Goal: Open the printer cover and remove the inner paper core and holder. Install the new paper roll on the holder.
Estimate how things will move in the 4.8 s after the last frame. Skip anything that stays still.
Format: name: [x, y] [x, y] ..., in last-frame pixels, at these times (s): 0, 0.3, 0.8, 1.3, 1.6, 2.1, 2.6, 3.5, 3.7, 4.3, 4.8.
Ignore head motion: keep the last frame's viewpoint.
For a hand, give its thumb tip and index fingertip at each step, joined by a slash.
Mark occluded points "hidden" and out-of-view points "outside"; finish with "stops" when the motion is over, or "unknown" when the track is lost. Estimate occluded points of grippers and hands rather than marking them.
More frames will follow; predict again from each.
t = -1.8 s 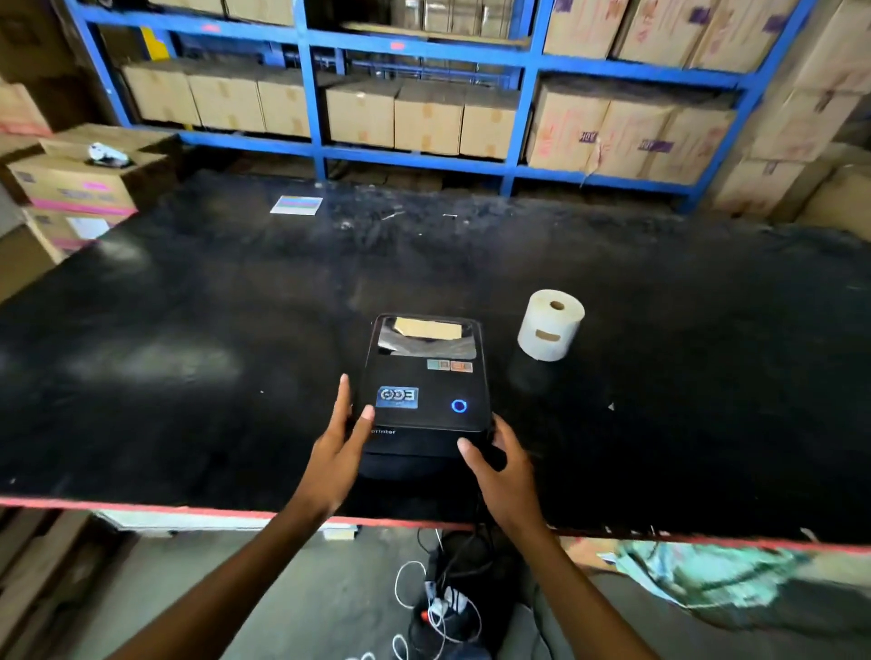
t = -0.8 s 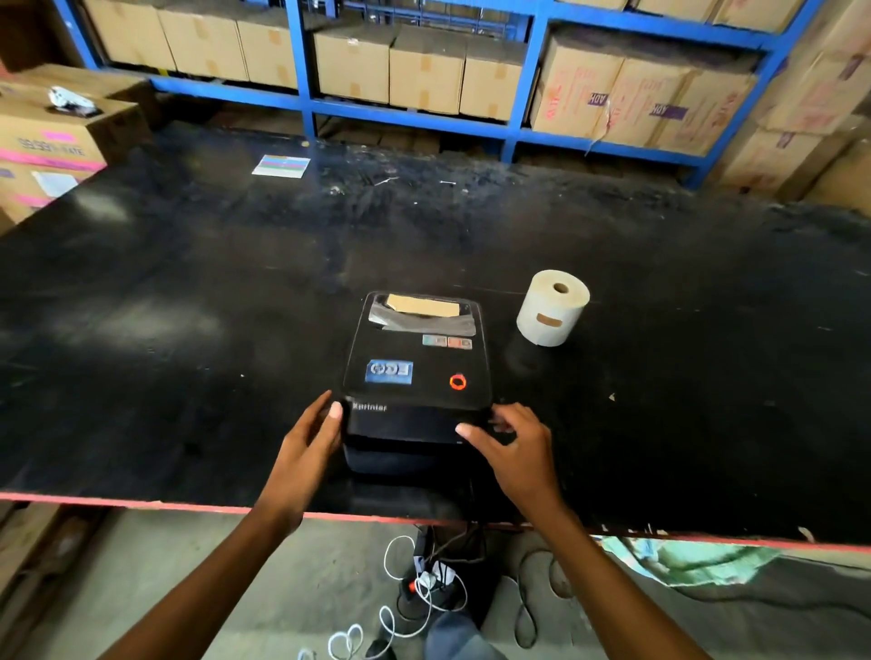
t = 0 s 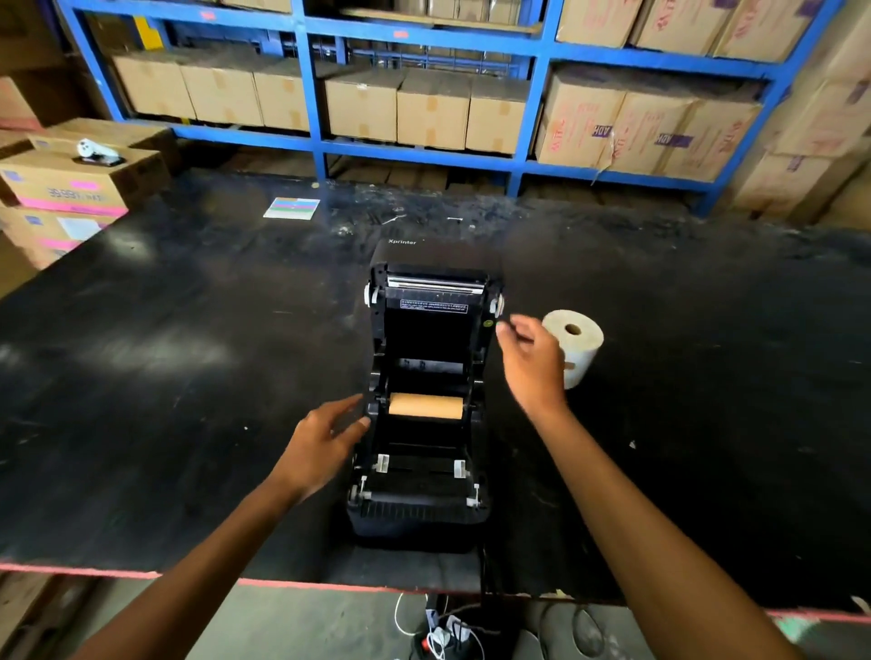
white paper roll: [574, 346] [574, 346] [574, 346] [574, 346] [574, 346] [574, 346] [565, 344] [636, 352] [641, 360] [618, 387] [605, 403]
brown cardboard core: [426, 406] [427, 402] [562, 396] [640, 439] [620, 430] [578, 440] stops
black roll holder spindle: hidden hidden [567, 393] [651, 434] [657, 421] [613, 455] stops
black holder end plate: hidden hidden [515, 370] [558, 405] [574, 404] [574, 404] hidden hidden hidden hidden hidden
small piece of brown tape: [569, 365] [569, 365] [569, 365] [569, 365] [569, 365] [569, 365] [600, 361] [676, 353] [682, 365] [696, 470] [691, 480]
left hand: [364, 420]/[362, 398] [399, 413]/[387, 381] [510, 387]/[506, 375] [554, 421]/[553, 411] [606, 436]/[602, 436] [571, 447]/[555, 436] [550, 341]/[555, 362] [647, 341]/[631, 351] [655, 349]/[635, 358] [628, 366]/[607, 391] [611, 381]/[594, 403]
right hand: [497, 327]/[500, 322] [454, 418]/[466, 395] [601, 399]/[608, 384] [680, 436]/[677, 427] [654, 418]/[651, 410] [624, 441]/[624, 436] [563, 359]/[567, 332] [677, 353]/[663, 336] [671, 360]/[675, 357] [686, 461]/[693, 464] [671, 445]/[675, 440]

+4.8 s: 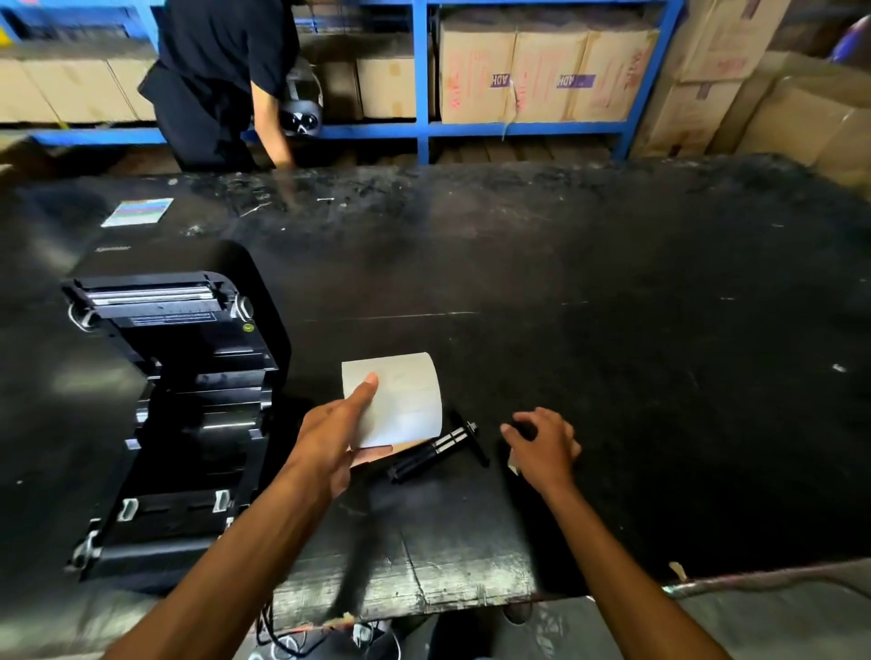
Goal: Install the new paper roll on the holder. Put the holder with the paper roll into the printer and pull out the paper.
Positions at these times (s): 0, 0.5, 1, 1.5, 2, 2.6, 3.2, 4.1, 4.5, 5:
white paper roll: [393, 399] [374, 390] [390, 350] [373, 306] [394, 315] [442, 324] [451, 348] [367, 374] [246, 400] [165, 410]
black roll holder spindle: [435, 452] [489, 405] [485, 338] [478, 278] [449, 299] [423, 320] [404, 336] hidden hidden hidden
black holder end plate: hidden hidden hidden hidden hidden hidden [377, 377] [288, 368] hidden hidden
left hand: [378, 378]/[381, 401] [355, 373]/[359, 385] [365, 339]/[372, 345] [355, 301]/[353, 291] [372, 312]/[367, 306] [373, 312]/[394, 321] [379, 393]/[373, 382] [299, 386]/[299, 357] [155, 395]/[191, 408] [103, 431]/[119, 424]
right hand: [502, 426]/[512, 418] [518, 379]/[525, 375] [531, 327]/[538, 324] [523, 267]/[541, 249] [460, 290]/[449, 270] [470, 283]/[456, 291] [479, 309]/[459, 320] [386, 336]/[368, 340] [253, 372]/[275, 341] [144, 388]/[192, 344]

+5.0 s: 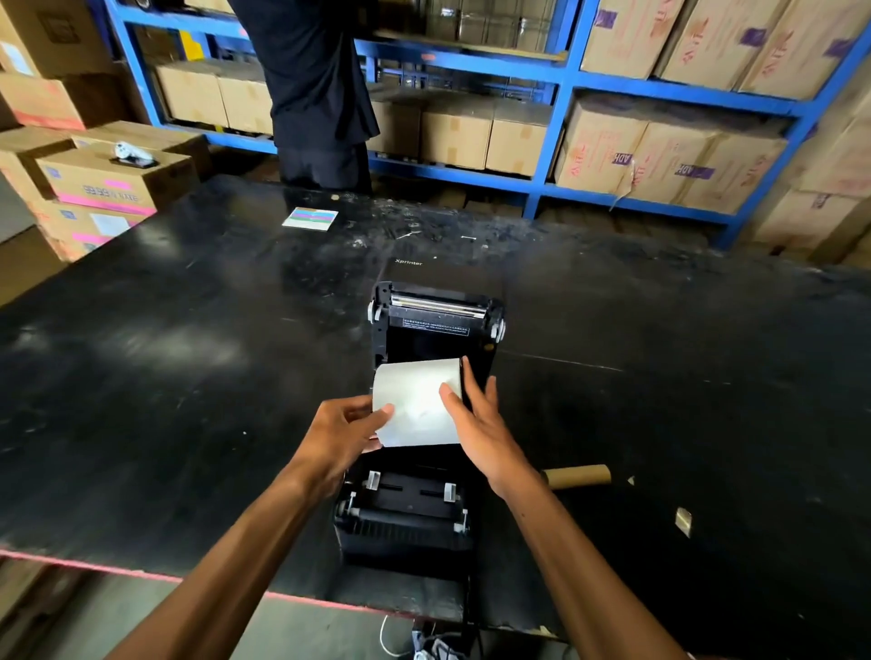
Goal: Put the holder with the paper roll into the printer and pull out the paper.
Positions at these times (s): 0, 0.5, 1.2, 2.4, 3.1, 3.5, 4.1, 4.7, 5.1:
white paper roll: [418, 401] [416, 412] [418, 426] stops
left hand: [394, 409]/[401, 406] [385, 420]/[390, 406] [385, 430]/[384, 430] [378, 453]/[370, 451] [379, 461]/[369, 439] [388, 457]/[371, 440] [386, 466]/[375, 443] [378, 462]/[371, 443] [373, 464]/[368, 446]
right hand: [442, 382]/[464, 353] [438, 402]/[457, 371] [444, 438]/[463, 405] [444, 469]/[443, 477] [444, 476]/[441, 482] stops

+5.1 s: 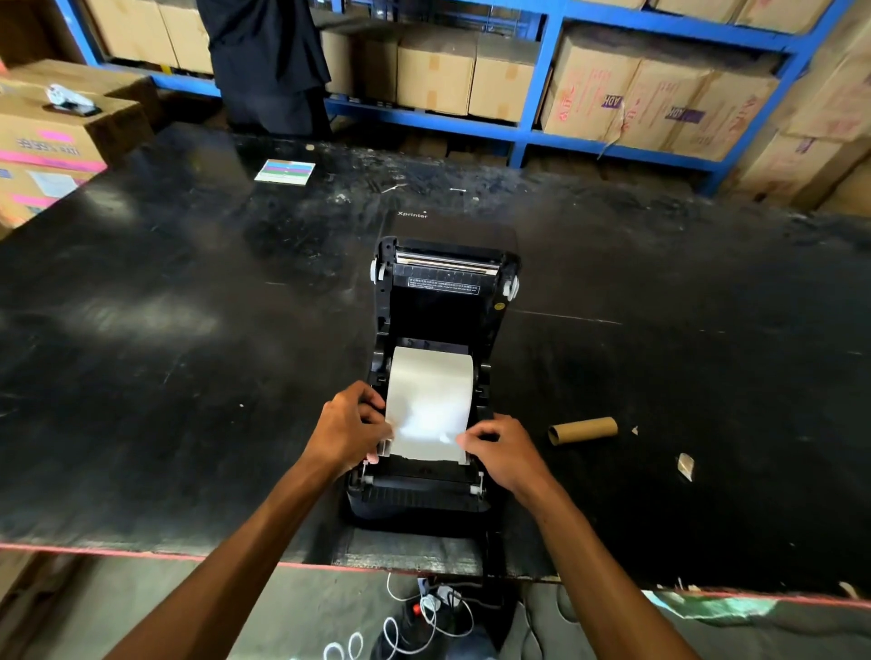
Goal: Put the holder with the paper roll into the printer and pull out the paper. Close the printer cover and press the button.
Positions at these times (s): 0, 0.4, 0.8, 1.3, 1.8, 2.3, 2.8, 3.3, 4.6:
black label printer cover: [445, 276] [445, 276] [445, 276] [445, 276] [445, 276] [445, 276] [445, 276] [445, 276] [435, 353]
white paper roll: [430, 395] [430, 395] [430, 396] [430, 398] [429, 399] [430, 400] [432, 408] [432, 421] [435, 431]
left hand: [385, 430]/[379, 412] [386, 427]/[378, 411] [379, 425]/[375, 413] [377, 426]/[375, 417] [377, 429]/[375, 421] [401, 496]/[399, 471] [374, 527]/[387, 520] [366, 580]/[381, 574] [322, 457]/[343, 478]
right hand: [453, 436]/[456, 450] [455, 434]/[455, 444] [457, 439]/[454, 451] [457, 436]/[455, 444] [447, 486]/[456, 464] [443, 484]/[442, 485] [460, 523]/[445, 517] [452, 582]/[437, 579] [469, 388]/[500, 331]

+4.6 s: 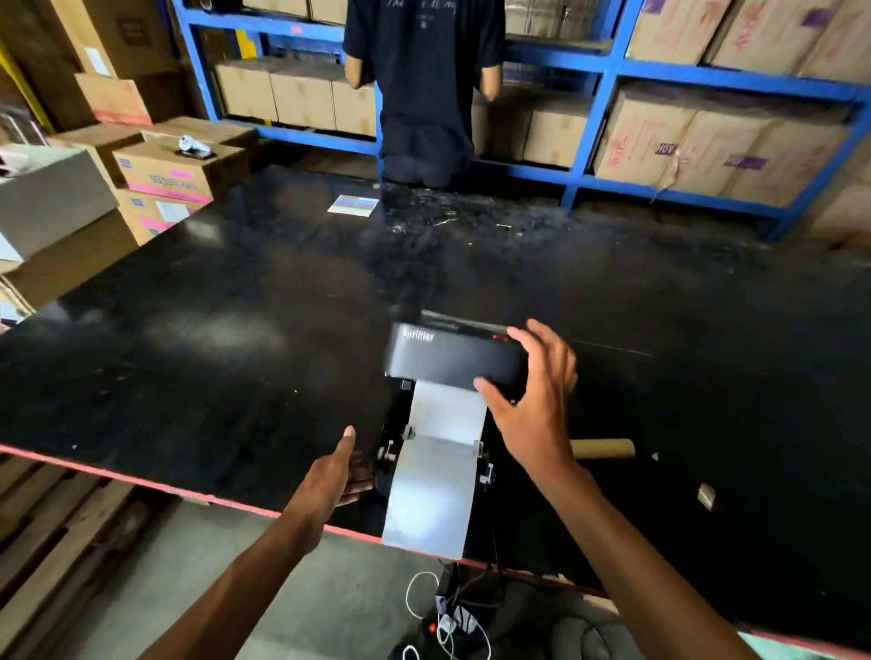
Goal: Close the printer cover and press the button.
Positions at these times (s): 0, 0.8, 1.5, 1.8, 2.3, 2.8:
black label printer cover: [456, 351] [448, 404] stops
left hand: [355, 430]/[370, 456] [387, 435]/[369, 445] [387, 437]/[393, 465] stops
right hand: [481, 380]/[510, 333] [474, 463]/[503, 426] [477, 464]/[484, 440] [478, 464]/[486, 440] [478, 467]/[482, 445] [478, 466]/[480, 451]

